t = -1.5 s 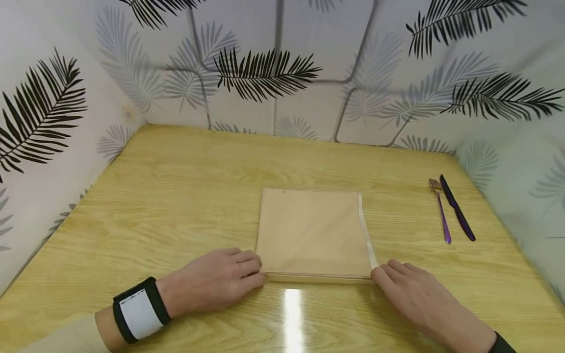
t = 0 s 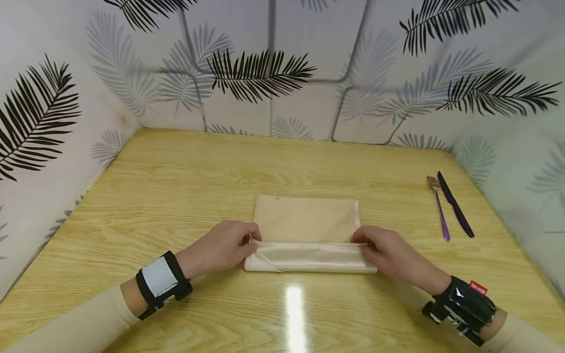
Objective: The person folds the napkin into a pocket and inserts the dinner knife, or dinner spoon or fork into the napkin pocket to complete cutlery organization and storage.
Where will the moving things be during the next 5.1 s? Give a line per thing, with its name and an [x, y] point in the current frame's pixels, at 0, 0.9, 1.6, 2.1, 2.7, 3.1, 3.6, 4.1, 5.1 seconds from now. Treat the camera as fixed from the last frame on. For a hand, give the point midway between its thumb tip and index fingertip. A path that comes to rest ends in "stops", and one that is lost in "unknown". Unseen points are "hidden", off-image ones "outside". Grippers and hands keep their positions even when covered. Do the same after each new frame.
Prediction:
left hand: [263, 239] [285, 242] [305, 248] [298, 246] [295, 245] [296, 242] [310, 224] [300, 221] [269, 197]
right hand: [352, 240] [343, 243] [305, 256] [321, 251] [331, 244] [337, 242] [311, 220] [322, 218] [334, 199]

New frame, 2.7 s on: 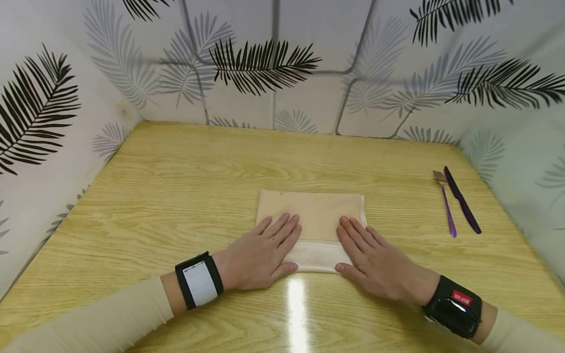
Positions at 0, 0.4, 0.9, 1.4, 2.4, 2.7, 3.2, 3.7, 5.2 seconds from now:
peach cloth napkin: [313, 232] [314, 233] [313, 234] [315, 232] [315, 231] [315, 232] [316, 233] [315, 233] [317, 246]
left hand: [299, 241] [300, 238] [314, 220] [304, 217] [272, 192] [272, 194] [277, 191] [277, 191] [275, 247]
right hand: [335, 240] [342, 238] [315, 216] [327, 214] [339, 195] [341, 197] [341, 195] [347, 199] [356, 244]

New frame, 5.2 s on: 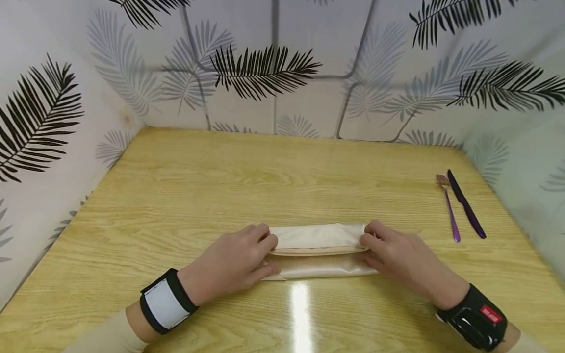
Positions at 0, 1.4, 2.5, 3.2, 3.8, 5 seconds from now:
peach cloth napkin: [318, 251] [312, 256] stops
left hand: [275, 252] [267, 258] [264, 261] [267, 263] [287, 261] [279, 264]
right hand: [357, 249] [356, 272] [367, 273] [360, 278] [340, 267] [349, 267]

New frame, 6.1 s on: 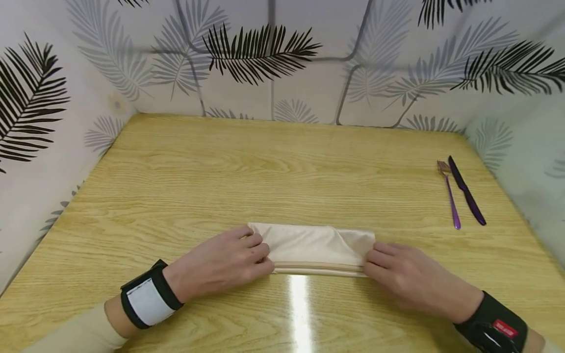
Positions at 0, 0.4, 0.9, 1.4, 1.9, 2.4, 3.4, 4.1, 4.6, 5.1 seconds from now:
left hand: [265, 255] [270, 254] [293, 262] [311, 249] [301, 254] [287, 254] [279, 258] [278, 255] [290, 247] [287, 242]
right hand: [361, 264] [353, 262] [340, 263] [326, 259] [328, 261] [322, 253] [328, 259] [318, 242] [323, 243] [336, 237]

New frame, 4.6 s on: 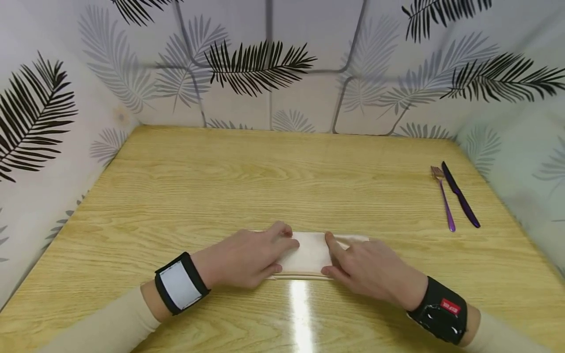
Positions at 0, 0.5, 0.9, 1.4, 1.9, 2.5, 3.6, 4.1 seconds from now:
left hand: [290, 250] [287, 246] [277, 247] [271, 254] [265, 260] [258, 257] [257, 266] [283, 260]
right hand: [322, 247] [335, 240] [344, 239] [346, 238] [348, 244] [350, 269] [359, 277] [337, 267]

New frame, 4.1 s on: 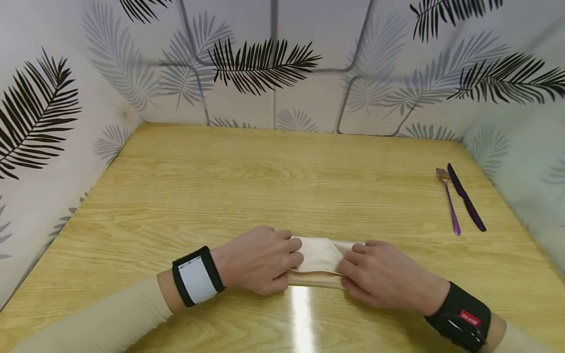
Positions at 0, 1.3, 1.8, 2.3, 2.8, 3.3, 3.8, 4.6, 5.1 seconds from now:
left hand: [285, 261] [293, 255] [313, 263] [309, 264] [294, 253] [282, 250] [280, 235] [270, 242] [272, 256]
right hand: [340, 269] [357, 280] [351, 273] [309, 263] [324, 265] [337, 262] [346, 247] [282, 250] [285, 246]

